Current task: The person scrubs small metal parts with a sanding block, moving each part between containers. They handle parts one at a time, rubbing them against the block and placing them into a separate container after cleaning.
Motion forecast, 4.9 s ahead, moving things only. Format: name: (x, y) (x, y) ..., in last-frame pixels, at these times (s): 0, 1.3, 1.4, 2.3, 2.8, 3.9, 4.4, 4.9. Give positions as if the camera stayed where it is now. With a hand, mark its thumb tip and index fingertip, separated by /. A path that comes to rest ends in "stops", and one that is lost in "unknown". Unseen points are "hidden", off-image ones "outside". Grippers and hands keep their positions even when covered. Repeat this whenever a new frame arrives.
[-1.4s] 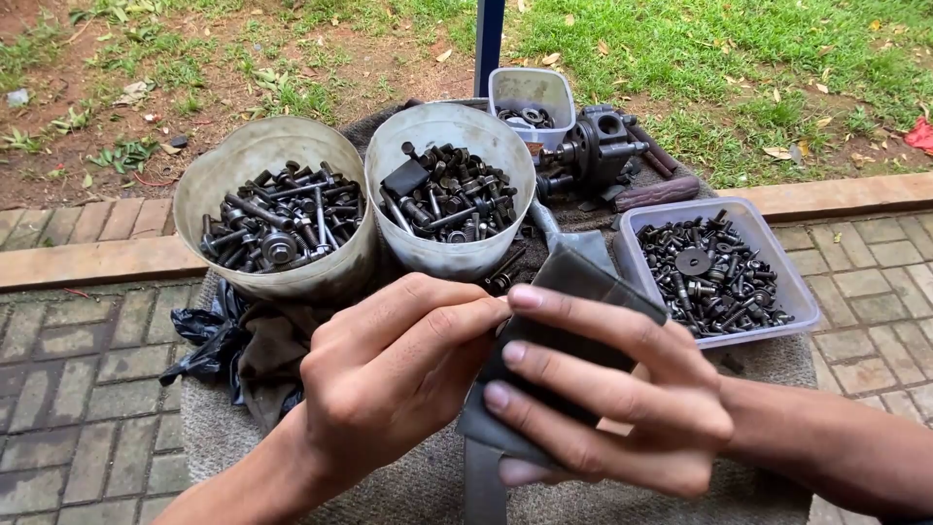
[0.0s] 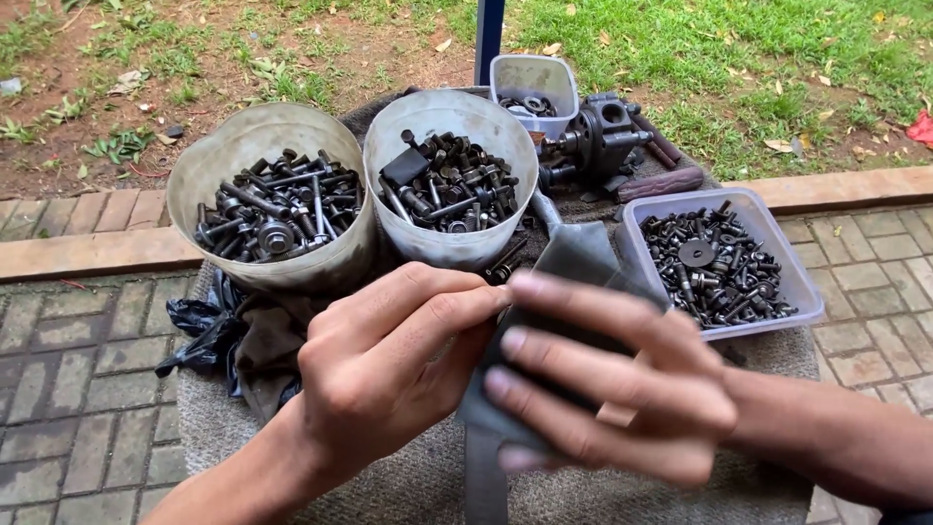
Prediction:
dark folded sandpaper block: (561, 344) (668, 249) (648, 252) (623, 273) (618, 276) (597, 273) (584, 276) (578, 280)
left hand: (483, 309)/(504, 295) (509, 310)/(464, 329) (497, 304)/(457, 339) (501, 305)/(446, 342) (502, 295)/(444, 343) (499, 299)/(443, 340) (489, 299)/(447, 335) (490, 298)/(448, 332)
right hand: (513, 454)/(494, 383) (584, 353)/(589, 292) (560, 341)/(572, 296) (533, 355)/(537, 317) (528, 349)/(529, 318) (527, 358)/(519, 316) (517, 367)/(515, 321) (512, 379)/(510, 323)

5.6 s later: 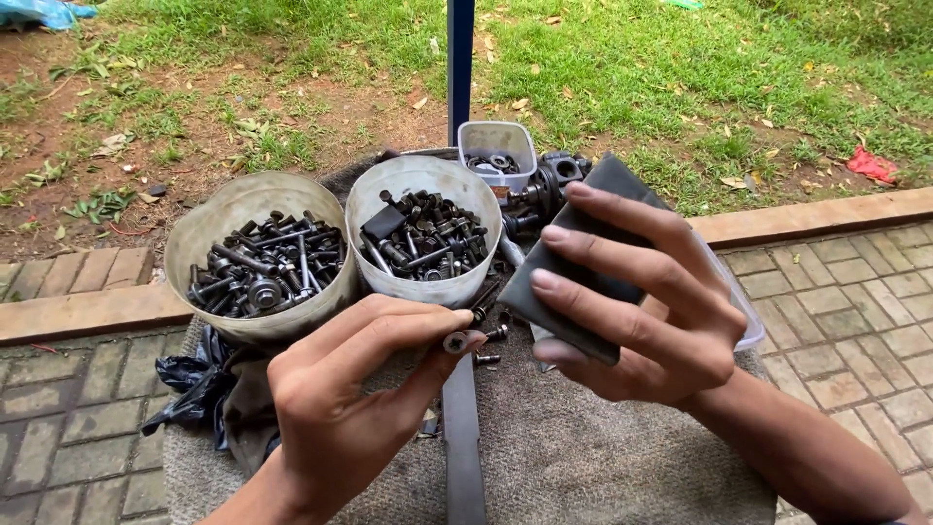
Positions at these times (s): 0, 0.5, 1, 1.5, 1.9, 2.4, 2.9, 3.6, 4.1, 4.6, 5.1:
dark folded sandpaper block: (586, 258) (528, 306) (516, 328) (524, 311) (517, 333) (525, 313) (525, 316) (552, 291) (548, 301) (541, 309) (527, 326)
small cross-head screw: (455, 343) (459, 327) (451, 329) (458, 324) (458, 329) (459, 328) (458, 333) (457, 340) stops
left hand: (473, 337)/(464, 324) (453, 330)/(469, 298) (449, 328)/(464, 298) (453, 330)/(466, 303) (450, 329)/(459, 318) (449, 326)/(461, 313) (458, 332)/(464, 324) (459, 332)/(458, 324) (455, 329)/(448, 327) (458, 328)/(448, 332) (452, 325)/(450, 332)
right hand: (535, 353)/(545, 283) (480, 407)/(477, 343) (469, 423)/(456, 370) (477, 411)/(471, 348) (480, 439)/(462, 373) (482, 410)/(471, 351) (484, 412)/(471, 349) (510, 400)/(515, 306) (507, 413)/(512, 320) (503, 420)/(509, 332) (489, 431)/(475, 363)

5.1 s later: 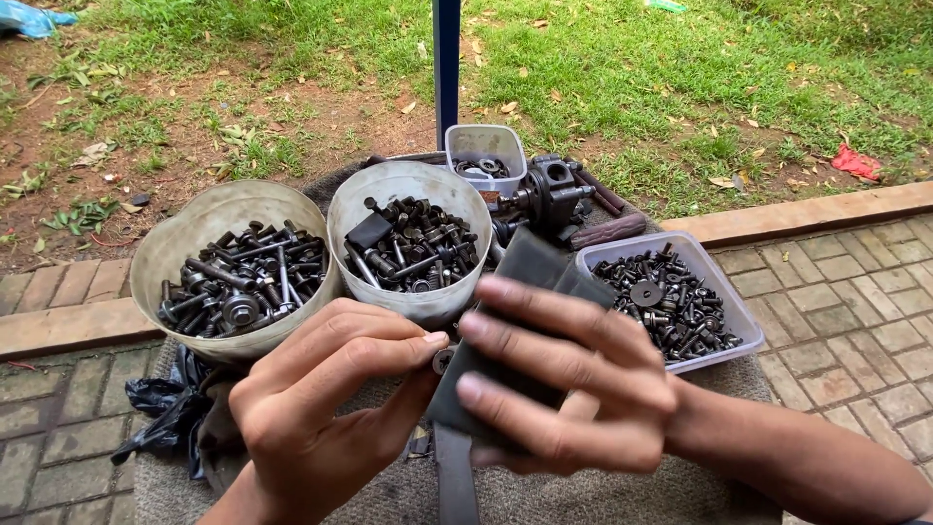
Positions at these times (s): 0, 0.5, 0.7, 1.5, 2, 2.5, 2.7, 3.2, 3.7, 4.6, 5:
dark folded sandpaper block: (519, 343) (530, 321) (512, 346) (500, 339) (507, 322) (511, 334) (513, 329) (505, 343) (517, 346) stops
small cross-head screw: (443, 360) (443, 357) (443, 358) (436, 342) (437, 342) (435, 342) (437, 340) (433, 337) (444, 349) stops
left hand: (438, 344)/(436, 352) (446, 340)/(437, 348) (437, 342)/(439, 348) (434, 329)/(433, 339) (434, 329)/(431, 337) (437, 327)/(430, 335) (437, 330)/(434, 334) (421, 341)/(442, 317) (433, 349)/(453, 323) (435, 351)/(449, 337) (438, 348)/(449, 335)
right hand: (480, 460)/(464, 385) (488, 436)/(476, 360) (479, 459)/(457, 393) (461, 446)/(445, 382) (470, 425)/(457, 357) (480, 447)/(478, 366) (481, 444)/(482, 363) (468, 468)/(469, 376) (480, 458)/(483, 375) (483, 454)/(478, 379) (484, 453)/(482, 371)

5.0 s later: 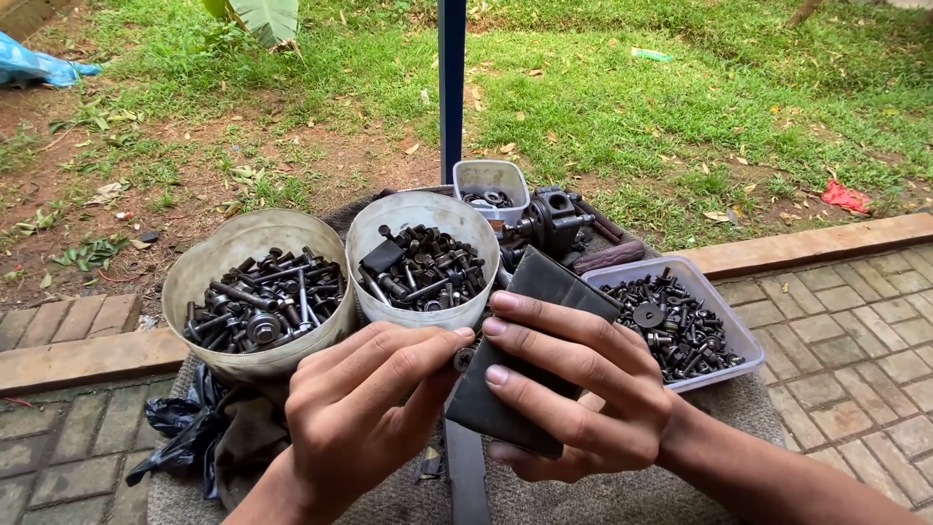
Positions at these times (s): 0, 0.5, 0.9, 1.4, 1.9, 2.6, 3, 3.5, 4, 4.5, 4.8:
dark folded sandpaper block: (529, 350) (532, 351) (528, 350) (517, 362) (510, 376) (563, 346) (637, 341) (647, 312) (600, 343) (621, 338) (632, 345)
small cross-head screw: (464, 359) (465, 358) (463, 359) (459, 354) (454, 354) (472, 356) (511, 362) (481, 322) (503, 362) (502, 372) (518, 401)
left hand: (455, 355)/(464, 345) (454, 357)/(467, 346) (455, 354)/(464, 344) (450, 347)/(461, 342) (445, 351)/(456, 348) (470, 363)/(474, 354) (518, 383)/(520, 365) (493, 325)/(499, 303) (500, 353)/(507, 346) (515, 371)/(500, 374) (528, 396)/(518, 388)
right hand: (499, 461)/(496, 379) (501, 459)/(497, 378) (498, 458)/(495, 378) (485, 468)/(477, 393) (479, 483)/(468, 410) (572, 473)/(524, 329) (650, 483)/(632, 266) (623, 444)/(637, 308) (555, 512)/(583, 364) (556, 478)/(575, 415) outside/(602, 423)

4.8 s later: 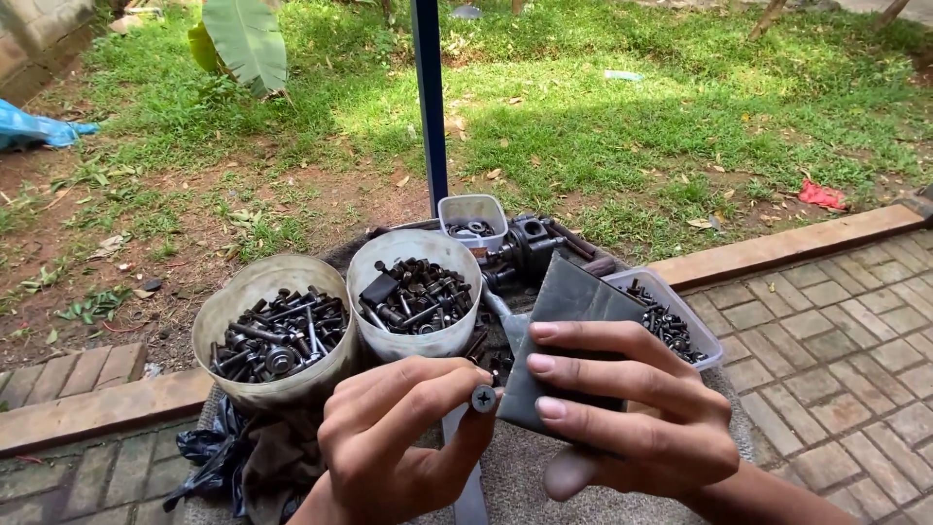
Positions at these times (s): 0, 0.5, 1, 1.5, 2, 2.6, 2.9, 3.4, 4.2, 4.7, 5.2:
dark folded sandpaper block: (569, 347) (585, 335) (577, 342) (582, 339) (576, 337) (530, 349) (518, 361) (519, 365) (514, 391) (516, 394) (515, 383)
small cross-head screw: (484, 398) (488, 402) (484, 404) (482, 407) (481, 404) (476, 388) (474, 380) (470, 369) hidden hidden hidden
left hand: (491, 393)/(485, 388) (492, 391)/(488, 388) (488, 394)/(484, 394) (484, 400)/(476, 394) (491, 403)/(481, 394) (471, 380)/(474, 375) (472, 375)/(477, 373) (467, 369)/(479, 359) stops
right hand: (554, 491)/(549, 409) (532, 457)/(543, 407) (527, 459)/(535, 412) (530, 459)/(537, 412) (523, 451)/(533, 407) (491, 472)/(495, 399) (480, 454)/(477, 411) (496, 469)/(479, 429) (478, 484)/(460, 462) (481, 495)/(464, 466) (475, 485)/(469, 444)

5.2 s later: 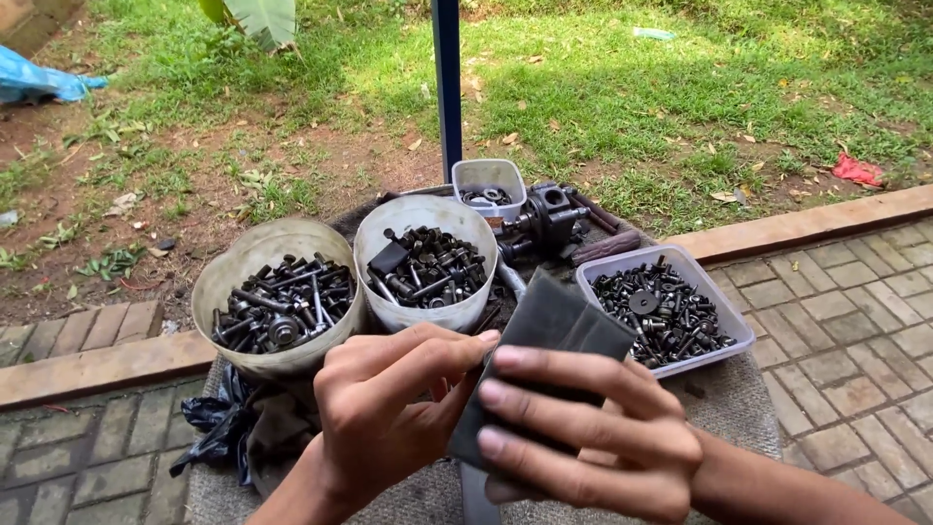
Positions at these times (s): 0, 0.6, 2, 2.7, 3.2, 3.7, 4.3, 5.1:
dark folded sandpaper block: (539, 373) (563, 337) (545, 379) (543, 389) (549, 373) (553, 363) (559, 355) (540, 388)
left hand: (484, 359)/(495, 347) (493, 358)/(481, 367) (482, 370)/(491, 367) (484, 379)/(487, 369) (476, 356)/(484, 366) (482, 368)/(484, 370) (491, 367)/(477, 383) (484, 358)/(460, 389)
right hand: (493, 482)/(487, 438) (511, 435)/(511, 381) (504, 482)/(485, 440) (507, 487)/(477, 452) (506, 478)/(491, 433) (516, 469)/(494, 419) (515, 467)/(498, 413) (506, 487)/(487, 444)

